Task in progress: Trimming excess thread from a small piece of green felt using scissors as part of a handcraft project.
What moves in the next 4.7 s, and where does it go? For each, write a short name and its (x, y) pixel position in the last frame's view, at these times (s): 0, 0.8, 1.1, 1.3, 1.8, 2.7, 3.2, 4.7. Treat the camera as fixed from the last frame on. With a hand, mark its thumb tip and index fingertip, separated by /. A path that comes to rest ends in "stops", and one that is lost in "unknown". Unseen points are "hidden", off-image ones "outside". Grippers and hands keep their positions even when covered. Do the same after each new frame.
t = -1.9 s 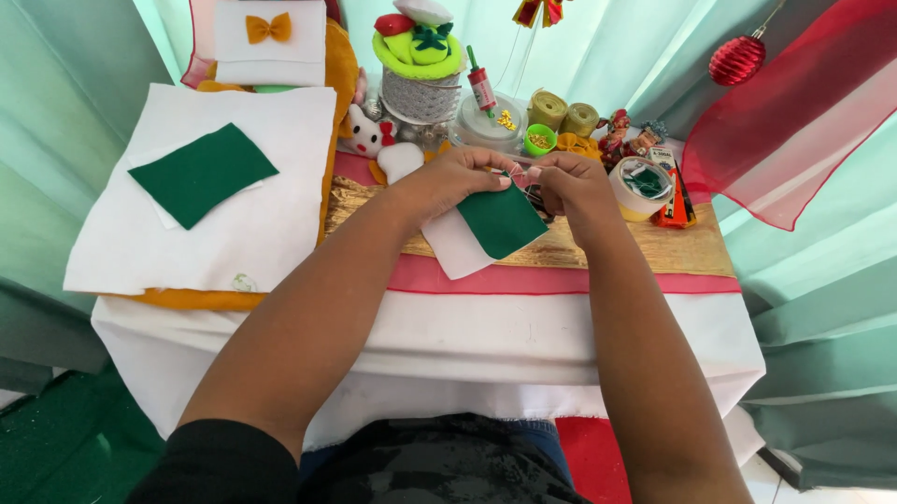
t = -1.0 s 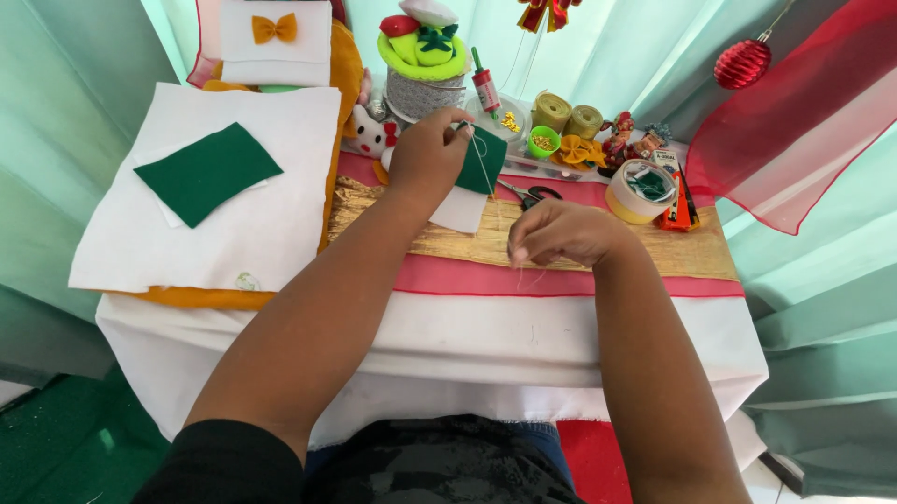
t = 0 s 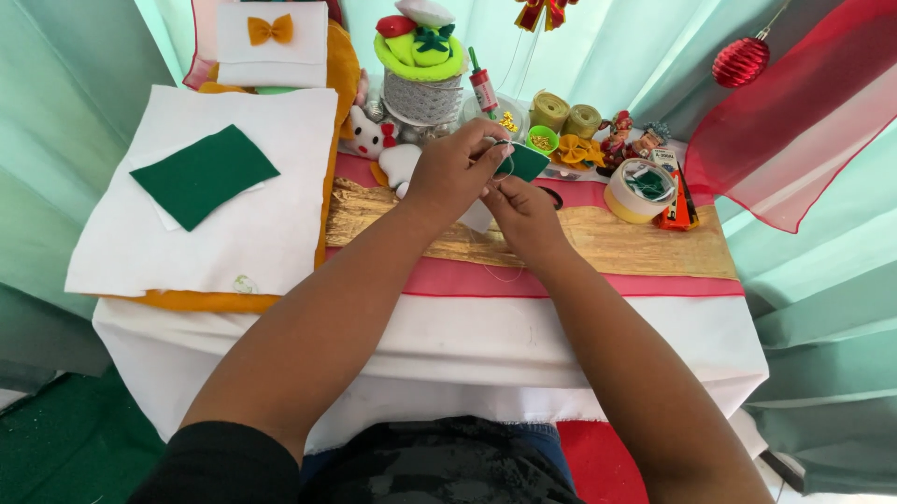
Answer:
green and white felt piece: (513, 167) (487, 171) (485, 172) (481, 172) (475, 172) (485, 189) (492, 186) (493, 190)
needle with white thread: (495, 182) (492, 191) (494, 194) (491, 200) (475, 217) (503, 164) (515, 159) (514, 158)
left hand: (499, 147)/(505, 139) (487, 134)/(492, 126) (488, 133)/(491, 126) (486, 130)/(488, 125) (472, 128)/(477, 121) (505, 156)/(507, 142) (506, 150)/(510, 140) (500, 152)/(500, 150)
right hand: (485, 185)/(480, 196) (492, 195)/(501, 225) (495, 198)/(508, 229) (490, 206)/(503, 233) (476, 233)/(461, 223) (500, 170)/(491, 184) (523, 164)/(505, 176) (543, 158)/(519, 162)

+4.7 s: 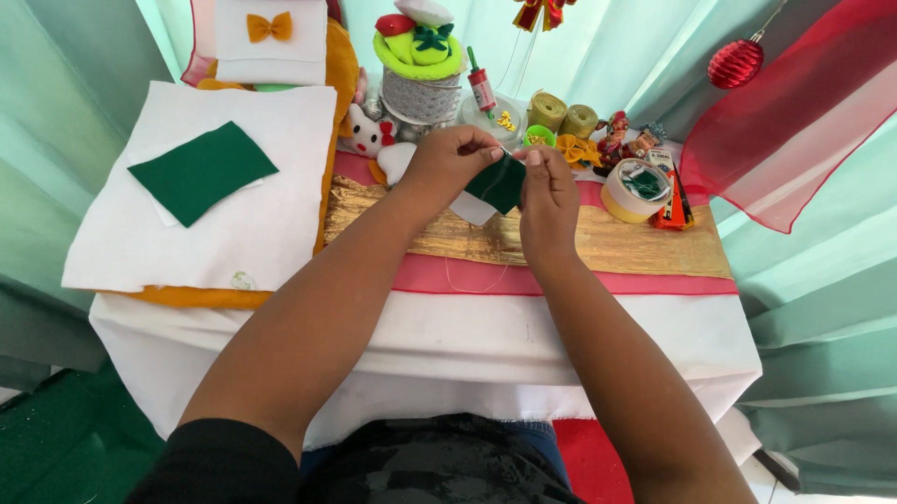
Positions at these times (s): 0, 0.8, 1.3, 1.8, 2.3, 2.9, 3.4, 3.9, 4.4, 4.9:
green and white felt piece: (492, 188) (489, 185) (486, 186) (487, 185) (486, 186) (489, 187) (490, 189) (487, 176) (487, 188) (480, 161)
needle with white thread: (513, 155) (503, 155) (501, 159) (503, 159) (503, 159) (502, 161) (505, 163) (498, 156) (498, 162) (492, 166)
left hand: (499, 150)/(499, 148) (491, 143)/(495, 144) (493, 147)/(498, 144) (493, 146)/(499, 145) (493, 146)/(498, 148) (497, 151)/(499, 155) (498, 160)/(495, 163) (487, 141)/(486, 144) (492, 155)/(497, 145) (470, 135)/(474, 126)
right hand: (542, 156)/(517, 160) (517, 163)/(502, 157) (508, 167)/(495, 167) (513, 167)/(498, 167) (513, 166)/(496, 166) (511, 166)/(494, 169) (510, 168)/(498, 174) (496, 168)/(489, 177) (499, 165)/(490, 185) (493, 170)/(494, 187)

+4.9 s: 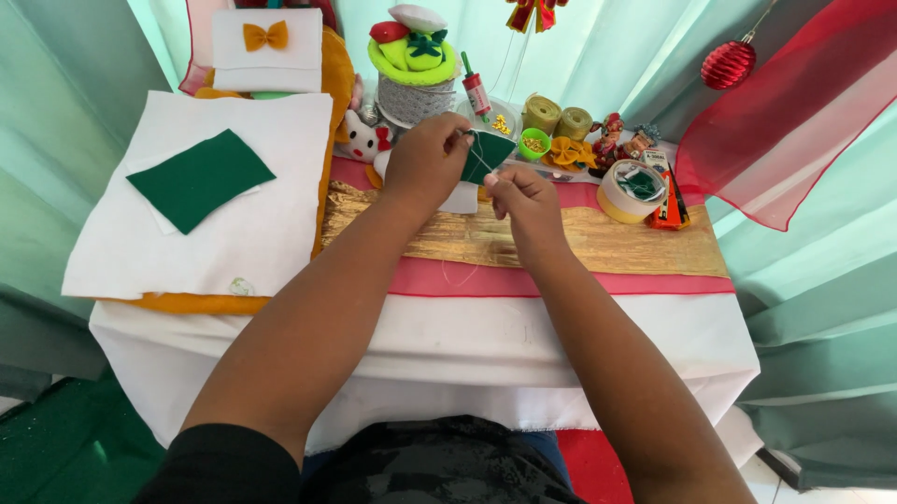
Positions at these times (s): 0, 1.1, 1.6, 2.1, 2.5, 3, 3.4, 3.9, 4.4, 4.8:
green and white felt piece: (476, 165) (496, 190) (504, 191) (503, 190) (500, 186) (474, 161) (475, 161) (487, 161) (477, 190) (481, 168)
needle with white thread: (488, 169) (513, 168) (513, 170) (513, 169) (538, 153) (484, 170) (470, 234) (483, 188) (491, 173) (478, 174)
left hand: (466, 139)/(470, 131) (495, 172)/(509, 169) (495, 181)/(505, 175) (494, 180)/(503, 175) (489, 178)/(495, 170) (468, 135)/(473, 125) (469, 134)/(473, 121) (479, 139)/(477, 125) (491, 156)/(490, 146) (483, 143)/(483, 134)
right hand: (489, 173)/(490, 190) (527, 157)/(527, 152) (519, 157)/(524, 155) (521, 152)/(523, 150) (557, 143)/(552, 148) (491, 185)/(491, 182) (480, 243)/(466, 252) (471, 197)/(478, 178) (487, 183)/(494, 177) (474, 187)/(468, 197)

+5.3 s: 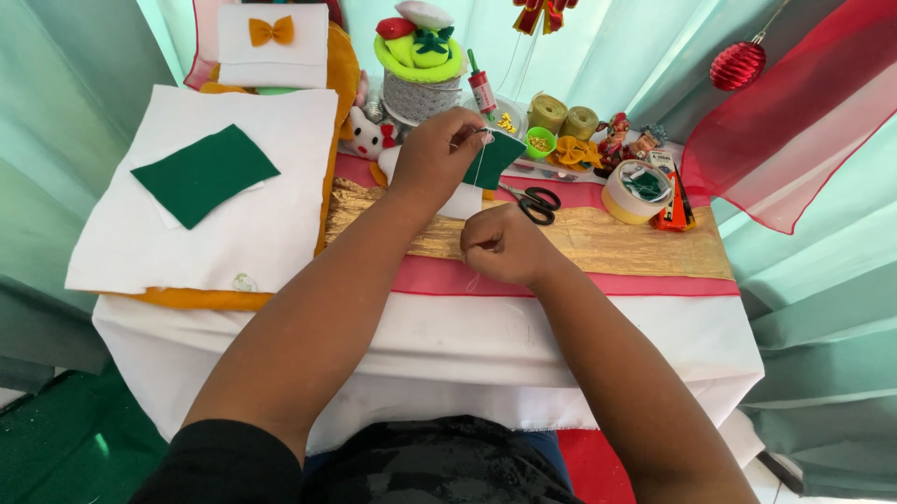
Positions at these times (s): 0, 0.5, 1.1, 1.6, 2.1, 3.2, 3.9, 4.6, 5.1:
green and white felt piece: (482, 168) (501, 166) (497, 169) (497, 173) (491, 184) (487, 186) (489, 183) (475, 150) (456, 136)
needle with white thread: (468, 213) (493, 168) (486, 184) (483, 194) (501, 159) (506, 160) (507, 158) (524, 154) (681, 131)
left hand: (485, 133)/(484, 126) (502, 148)/(501, 137) (497, 143)/(504, 130) (496, 143)/(503, 132) (500, 147)/(498, 140) (502, 153)/(503, 145) (500, 154)/(505, 147) (463, 115)/(458, 118) (428, 95)/(424, 101)
right hand: (467, 250)/(468, 261) (487, 172)/(484, 180) (479, 189)/(476, 208) (477, 204)/(482, 225) (520, 170)/(515, 152) (507, 166)/(495, 175) (512, 170)/(499, 179) (537, 165)/(533, 177) (727, 137)/(719, 149)

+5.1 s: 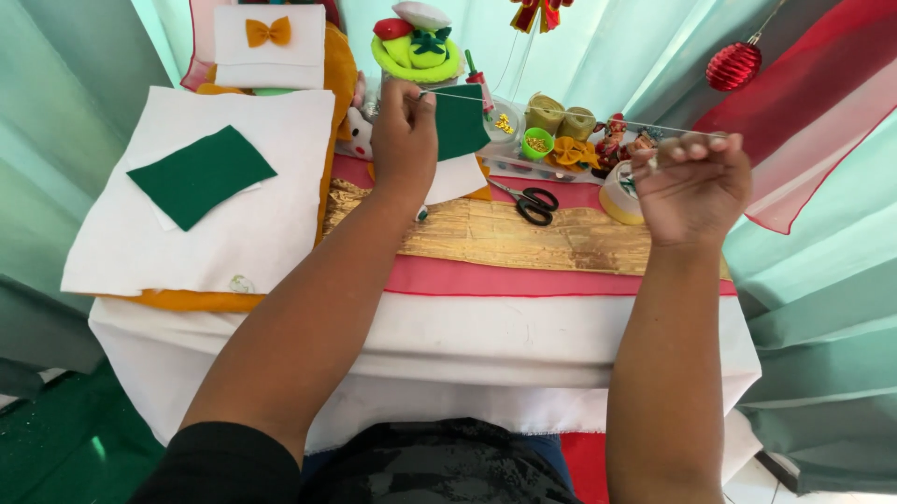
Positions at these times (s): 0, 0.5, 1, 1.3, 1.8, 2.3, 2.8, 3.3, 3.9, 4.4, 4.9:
green and white felt piece: (455, 137) (443, 129) (458, 137) (484, 169) (477, 171) (485, 180) (478, 170) (490, 188) stops
needle with white thread: (680, 132) (746, 140) (639, 183) (593, 166) (569, 152) (554, 156) (541, 165) (539, 173) (510, 166) stops
left hand: (428, 96)/(423, 102) (407, 89)/(406, 96) (442, 99)/(438, 96) (481, 119)/(478, 115) (477, 126)/(479, 126) (489, 142)/(492, 142) (473, 128)/(478, 129) (498, 151)/(501, 149) (502, 153)/(505, 150) stops
right hand: (726, 137)/(718, 149) (790, 156)/(795, 152) (726, 167)/(733, 154) (623, 152)/(606, 134) (593, 137)/(573, 123) (567, 154)/(549, 137) (573, 166)/(543, 160) (546, 157)/(534, 164) (517, 177)/(502, 174) stops

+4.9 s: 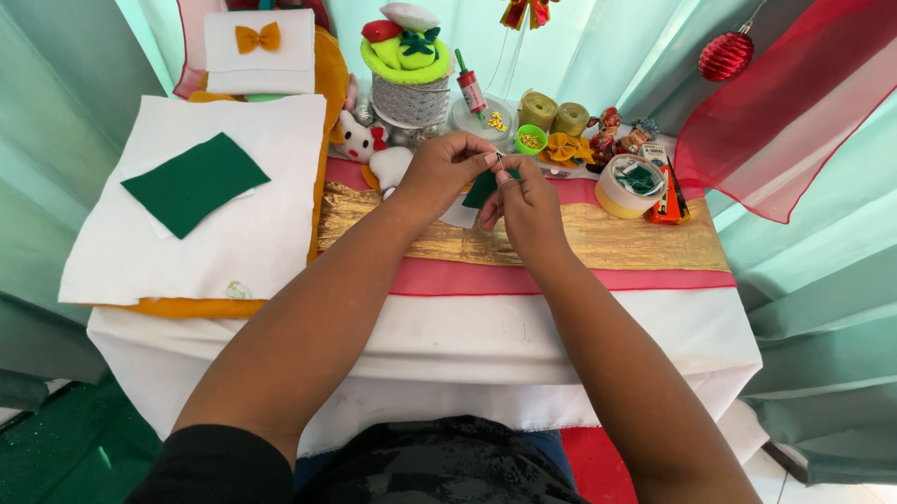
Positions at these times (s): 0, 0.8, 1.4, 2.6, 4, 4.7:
green and white felt piece: (478, 192) (476, 192) (478, 193) (477, 197) (491, 201) (497, 209)
needle with white thread: (500, 162) (500, 163) (501, 164) (495, 162) (584, 145) (527, 186)
left hand: (493, 159)/(497, 153) (492, 154)/(498, 153) (494, 157)/(496, 154) (490, 154)/(488, 154) (488, 170)/(492, 174) (502, 183)/(510, 181)
right hand: (506, 174)/(489, 170) (504, 175)/(487, 171) (504, 175)/(487, 173) (494, 170)/(487, 180) (620, 131)/(609, 129) (542, 148)/(531, 130)

